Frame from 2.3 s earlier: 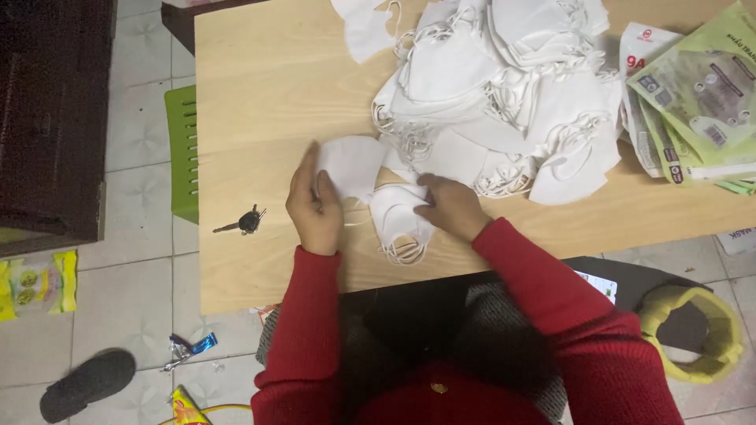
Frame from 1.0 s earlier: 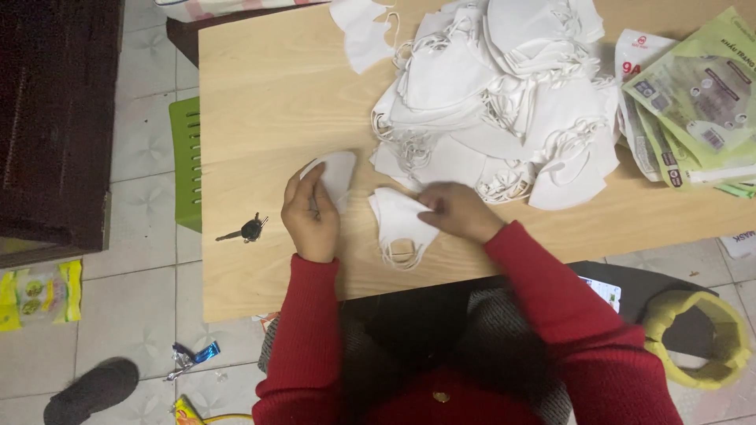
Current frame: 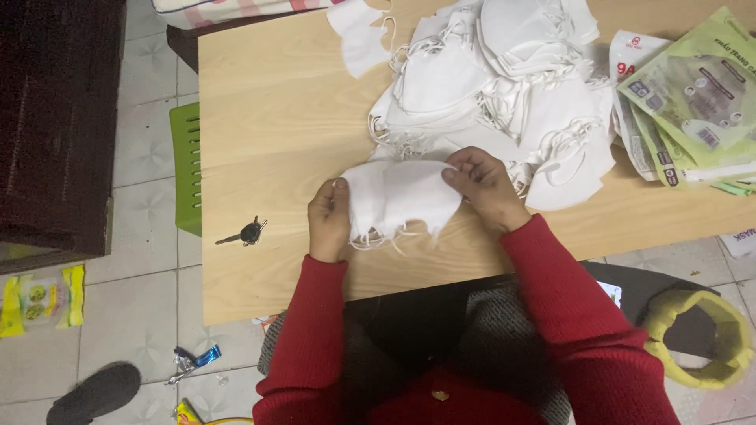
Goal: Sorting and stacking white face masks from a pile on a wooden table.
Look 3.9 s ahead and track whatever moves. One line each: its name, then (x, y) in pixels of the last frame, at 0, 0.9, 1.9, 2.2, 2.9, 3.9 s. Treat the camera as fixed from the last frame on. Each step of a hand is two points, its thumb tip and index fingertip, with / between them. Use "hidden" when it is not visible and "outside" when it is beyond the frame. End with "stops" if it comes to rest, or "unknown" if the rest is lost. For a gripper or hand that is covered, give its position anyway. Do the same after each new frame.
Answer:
stack of white face masks: (371, 201) (378, 196) (369, 197) (367, 201) (378, 237) (370, 205)
white folded face mask: (442, 77) (442, 77) (425, 83) (430, 91) (397, 230) hidden
left hand: (340, 180)/(354, 179) (347, 191)/(352, 173) (340, 191)/(330, 165) (338, 192)/(339, 174) (372, 198)/(377, 189) (343, 191)/(351, 176)
right hand: (443, 174)/(446, 164) (516, 147)/(508, 134) (448, 112)/(423, 85) (449, 121)/(444, 112) (412, 217)/(403, 205) (448, 122)/(443, 117)

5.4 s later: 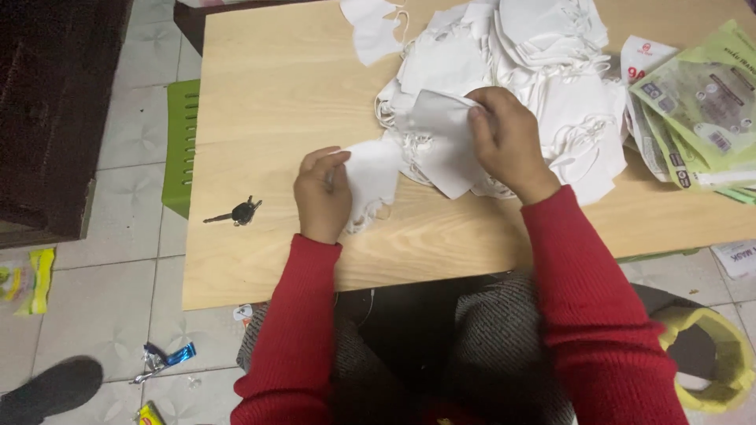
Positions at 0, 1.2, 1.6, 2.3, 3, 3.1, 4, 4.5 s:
stack of white face masks: (369, 179) (387, 199) (385, 198) (384, 192) (388, 196) (388, 196) (390, 200) (384, 195)
white folded face mask: hidden (443, 72) (451, 100) (446, 132) (456, 122) (457, 122) hidden hidden
left hand: (341, 168)/(348, 156) (361, 172)/(373, 158) (360, 174)/(373, 165) (356, 171)/(367, 161) (362, 173)/(374, 158) (362, 175)/(374, 164) (365, 170)/(366, 159) (358, 168)/(366, 154)
right hand: (477, 109)/(468, 97) (452, 105)/(447, 101) (468, 127)/(463, 120) (483, 112)/(479, 107) (461, 160)/(451, 138) (461, 157)/(452, 145) (464, 188)/(453, 157) (484, 173)/(474, 164)

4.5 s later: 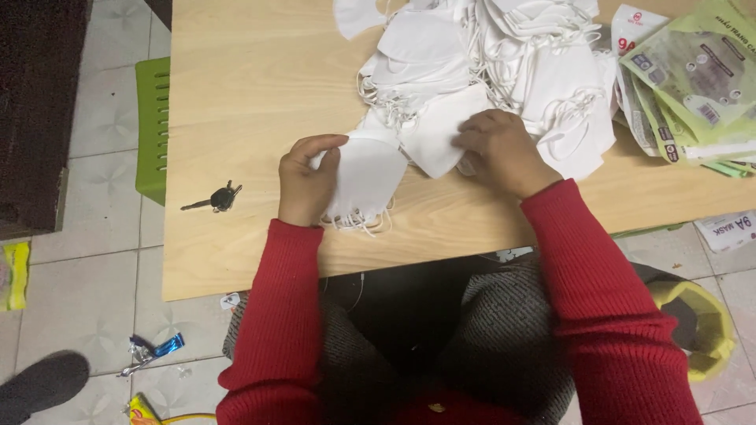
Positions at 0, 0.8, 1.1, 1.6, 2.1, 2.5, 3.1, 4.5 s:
stack of white face masks: (365, 178) (378, 197) (367, 180) (365, 175) (364, 174) (359, 171) (373, 199) (366, 176)
white folded face mask: (442, 130) (400, 190) hidden hidden hidden hidden hidden hidden
white folded face mask: hidden (455, 120) (455, 120) (448, 124) (448, 130) (446, 127) (424, 195) hidden
left hand: (337, 151)/(345, 136) (374, 160)/(374, 152) (342, 149)/(339, 134) (335, 147)/(332, 134) (334, 147)/(333, 134) (329, 147)/(329, 122) (369, 150)/(372, 153) (336, 147)/(341, 126)
right hand: (468, 154)/(458, 145) (412, 165)/(401, 157) (441, 178)/(429, 147) (454, 167)/(443, 148) (461, 156)/(454, 147) (462, 145)/(460, 135) (421, 177)/(410, 170) (459, 162)/(454, 150)

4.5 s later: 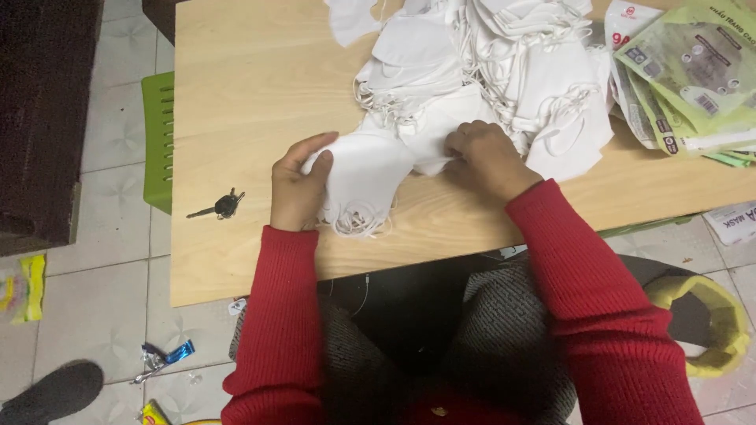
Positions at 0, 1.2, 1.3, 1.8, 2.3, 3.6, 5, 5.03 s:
stack of white face masks: (360, 179) (367, 186) (360, 172) (353, 195) (335, 156) (364, 163) (363, 141) (363, 144)
white folded face mask: (442, 130) (377, 175) hidden hidden hidden hidden hidden hidden
left hand: (330, 152)/(334, 131) (346, 155)/(343, 146) (333, 149)/(329, 139) (324, 161)/(320, 143) (315, 199)/(325, 175) (382, 194)/(364, 165) (390, 161)/(348, 142) (393, 164)/(351, 142)
right hand: (454, 162)/(448, 151) (401, 159)/(393, 139) (411, 154)/(388, 134) (388, 218)/(357, 156) (372, 156)/(369, 143) (369, 190)/(374, 156) (404, 153)/(403, 128) (403, 153)/(401, 130)

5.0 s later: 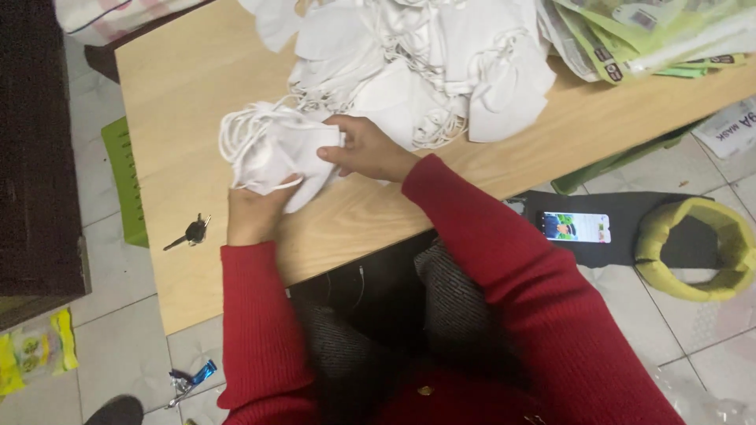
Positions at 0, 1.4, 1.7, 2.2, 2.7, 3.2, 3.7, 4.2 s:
stack of white face masks: (280, 153) (300, 153) (312, 107) (313, 154) (305, 161) (297, 133) (292, 148) (297, 172)
left hand: (310, 167)/(272, 154) (236, 150)/(257, 151) (305, 183)/(278, 164) (293, 192)/(285, 181) (260, 153)/(261, 147) (274, 148)/(257, 125) (298, 144)/(255, 124) (272, 141)/(271, 137)
right hand: (320, 153)/(319, 130) (336, 141)/(327, 125) (345, 104)/(345, 94) (344, 140)/(341, 130) (332, 146)/(327, 134) (327, 123)/(325, 115) (322, 135)/(317, 118) (318, 134)/(307, 104)

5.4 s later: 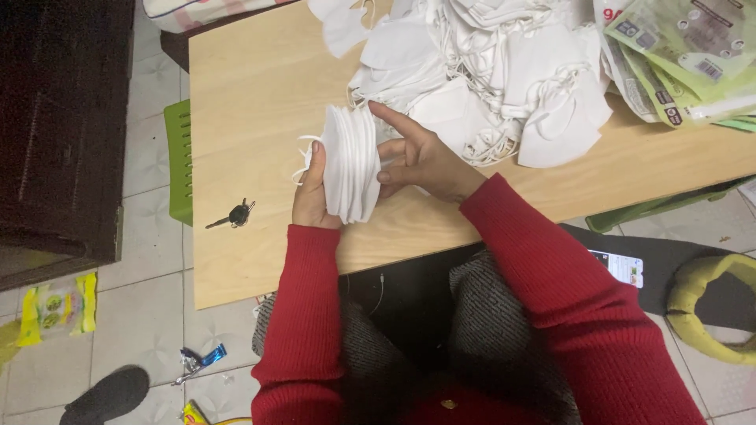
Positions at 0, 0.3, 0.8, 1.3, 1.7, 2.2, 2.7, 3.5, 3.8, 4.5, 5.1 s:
left hand: (323, 130)/(355, 134) (324, 129)/(357, 131) (325, 129)/(357, 131) (326, 126)/(356, 134) (326, 129)/(354, 135) (327, 132)/(347, 139) (326, 133)/(346, 140) (327, 140)/(335, 139) stops
right hand: (379, 183)/(371, 106) (378, 162)/(367, 156) (378, 162)/(371, 122) (382, 147)/(367, 131) (388, 141)/(372, 127) (383, 147)/(369, 130) (378, 166)/(372, 108) (383, 149)/(375, 108) (384, 147)/(372, 126) (382, 154)/(369, 129) (380, 154)/(369, 127)

